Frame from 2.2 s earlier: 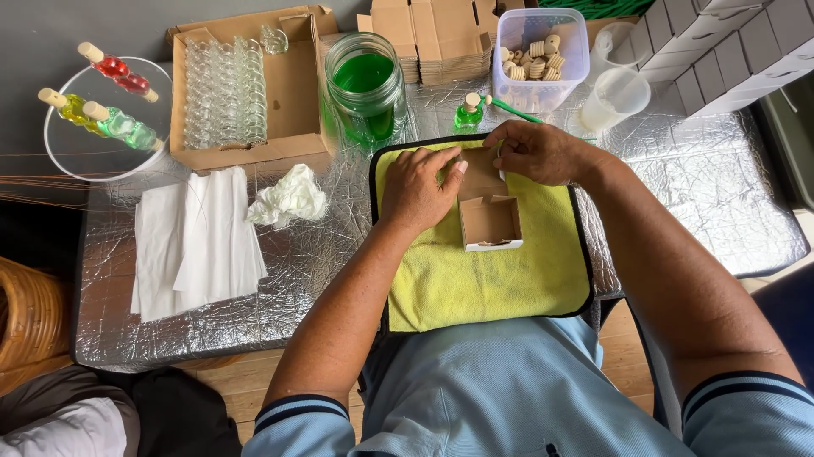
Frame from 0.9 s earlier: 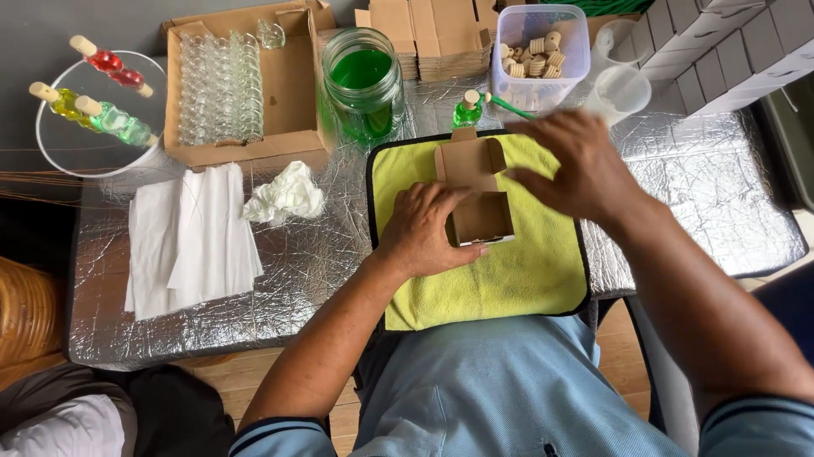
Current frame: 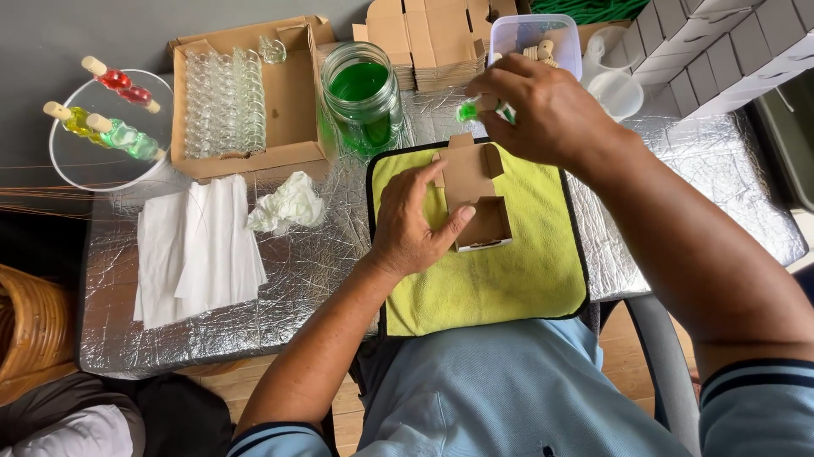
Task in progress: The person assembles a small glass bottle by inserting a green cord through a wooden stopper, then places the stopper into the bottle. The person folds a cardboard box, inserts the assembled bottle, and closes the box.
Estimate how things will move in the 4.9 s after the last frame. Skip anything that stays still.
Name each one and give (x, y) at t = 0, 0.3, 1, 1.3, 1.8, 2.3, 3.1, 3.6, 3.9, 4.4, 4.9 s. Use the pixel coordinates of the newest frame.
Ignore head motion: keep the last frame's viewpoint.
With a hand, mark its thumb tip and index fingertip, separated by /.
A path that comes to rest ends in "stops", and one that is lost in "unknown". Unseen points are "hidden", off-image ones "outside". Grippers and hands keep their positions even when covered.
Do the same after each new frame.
small white cardboard box with brown interior: (481, 216) (491, 227) (491, 227) (491, 227) (491, 227) (491, 227) (491, 227) (483, 222) (483, 217) (479, 191) (475, 185)
small green bottle with wooden stopper and cord: (472, 110) (481, 181) (487, 173) (483, 183) (485, 218) (483, 222) (485, 194) (493, 216) (486, 227) (482, 197) (482, 197)
left hand: (470, 211)/(445, 162) (501, 191)/(491, 185) (496, 166)/(482, 162) (481, 175)/(479, 167) (490, 204)/(499, 205) (508, 232)/(484, 214) (476, 189)/(465, 175) (495, 262)/(463, 196) (482, 251)/(468, 198) (482, 220)/(469, 178) (485, 227)/(493, 196)
right hand: (484, 109)/(469, 84) (491, 179)/(474, 160) (477, 194)/(490, 148) (498, 189)/(501, 166) (507, 178)/(501, 168) (494, 186)/(498, 190) (483, 215)/(493, 163) (501, 232)/(485, 194) (493, 236)/(479, 211) (509, 197)/(506, 165) (512, 195)/(509, 175)

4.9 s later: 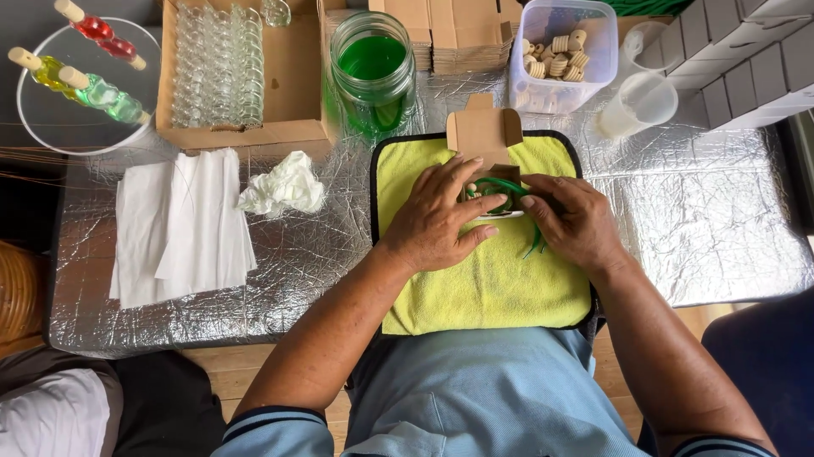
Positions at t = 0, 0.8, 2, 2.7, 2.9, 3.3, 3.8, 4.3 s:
left hand: (493, 229)/(504, 197) (498, 232)/(497, 188) (485, 207)/(478, 206) (492, 217)/(481, 199) (483, 213)/(469, 197) (470, 202)/(463, 205) (483, 221)/(470, 213) (480, 227)/(474, 163)
right hand: (525, 198)/(524, 176) (554, 201)/(520, 192) (507, 205)/(512, 191) (503, 199)/(509, 188) (505, 199)/(509, 194) (499, 212)/(511, 210) (499, 218)/(509, 204) (504, 233)/(509, 162)

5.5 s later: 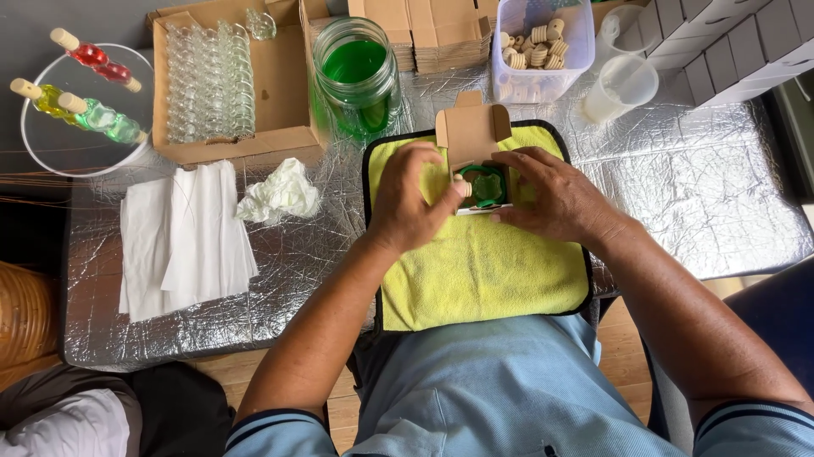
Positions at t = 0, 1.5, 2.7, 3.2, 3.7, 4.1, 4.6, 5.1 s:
small white cardboard box with brown interior: (481, 182) (484, 177) (482, 168) stops
small green bottle with wooden stopper and cord: (483, 188) (485, 185) (482, 170) stops
left hand: (459, 186)/(441, 167) (461, 216)/(446, 160) (462, 194)/(453, 161) (462, 195)/(452, 142) (464, 195)/(457, 162) (460, 194)/(449, 160) (463, 196)/(452, 154) (461, 195)/(450, 151)
right hand: (489, 220)/(492, 152) (487, 219)/(500, 153) (503, 191)/(513, 147) (507, 186)/(514, 152) (515, 180)/(510, 153) (536, 156)/(512, 148) (511, 133)/(506, 123) (510, 137)/(506, 121)

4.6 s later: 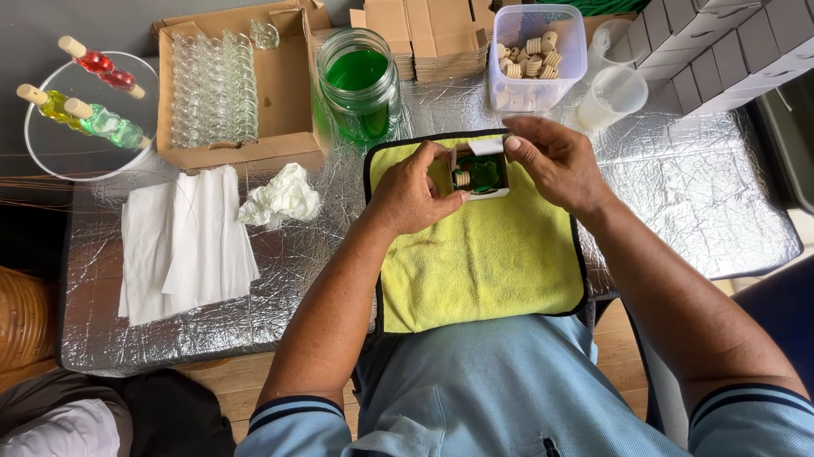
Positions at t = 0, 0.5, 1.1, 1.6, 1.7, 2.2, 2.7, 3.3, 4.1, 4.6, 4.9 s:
small white cardboard box with brown interior: (480, 170) (480, 167) (483, 156) stops
left hand: (462, 199)/(451, 159) (460, 199)/(448, 156) (465, 179)/(464, 132) (466, 161)/(464, 130) (468, 158)/(465, 131) (458, 153)/(464, 132) (461, 158)/(464, 135) (461, 159)/(465, 135) (462, 162)/(465, 133) (471, 162)/(465, 135) (469, 166)/(464, 136)
right hand: (508, 138)/(503, 129) (508, 142)/(503, 127) (510, 149)/(502, 135) (498, 164)/(499, 140) (499, 161)/(500, 140) (495, 161)/(498, 142) (491, 163)/(495, 145) (504, 150)/(503, 132) (498, 155)/(502, 136) stops

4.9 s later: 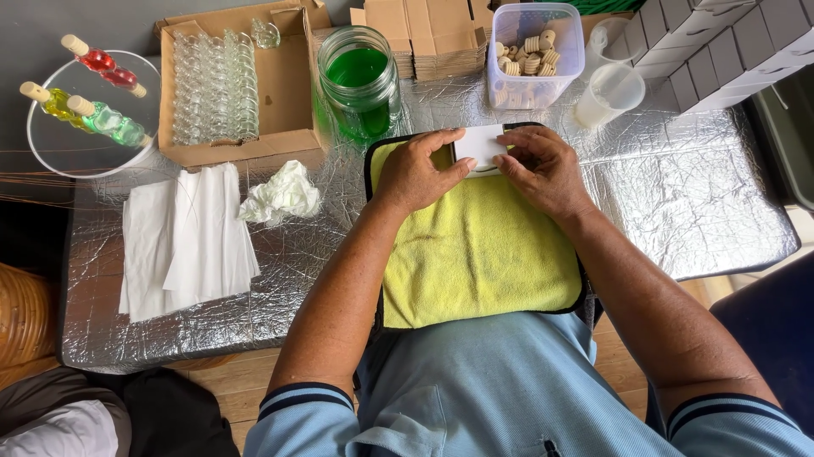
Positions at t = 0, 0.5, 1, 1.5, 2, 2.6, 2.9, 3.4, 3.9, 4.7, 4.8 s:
small white cardboard box with brown interior: (480, 149) (479, 148) (479, 150) (479, 149) (481, 149) (484, 165) stops
left hand: (469, 163)/(463, 133) (468, 165)/(464, 133) (462, 160)/(449, 132) (463, 161)/(448, 131) (463, 158)/(452, 134) (459, 152)/(452, 146) (495, 206)/(458, 145) (467, 202)/(459, 152) (470, 203)/(458, 150) (486, 203)/(457, 149) (486, 204)/(458, 150)
right hand: (495, 157)/(499, 136) (494, 159)/(498, 139) (497, 164)/(487, 154) (486, 194)/(478, 159) (492, 202)/(492, 152) (488, 206)/(493, 151) (491, 207)/(492, 163) (452, 196)/(457, 153) (468, 236)/(467, 189) (478, 194)/(490, 143) (472, 199)/(488, 145)

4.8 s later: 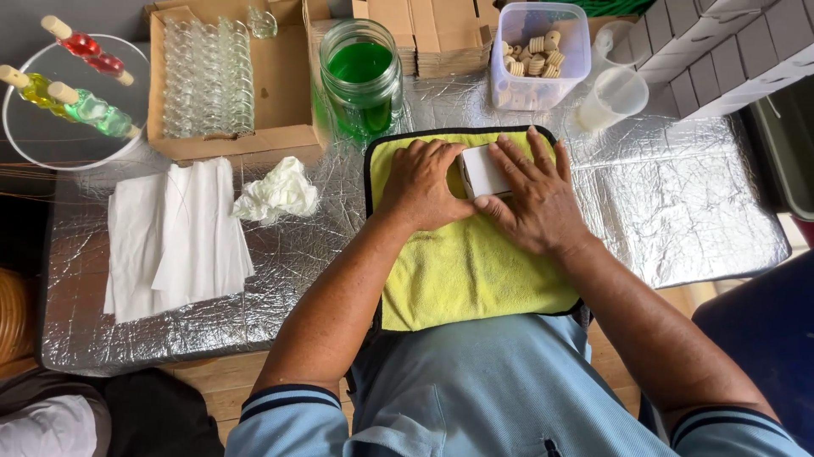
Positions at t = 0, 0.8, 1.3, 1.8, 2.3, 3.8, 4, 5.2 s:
small white cardboard box with brown interior: (485, 170) (498, 170) (508, 169) (508, 157) (488, 168) (661, 141) (662, 139) (668, 95)
left hand: (488, 207)/(459, 151) (489, 210)/(485, 141) (497, 189)/(489, 161) (495, 183)/(488, 181) (474, 151)/(478, 137) (486, 197)/(494, 160) stops
right hand: (475, 201)/(490, 146) (511, 196)/(535, 141) (513, 193)/(526, 143) (520, 167)/(539, 112) (502, 194)/(513, 127) (640, 176)/(688, 136) (650, 177)/(665, 152) (648, 120)/(653, 106)

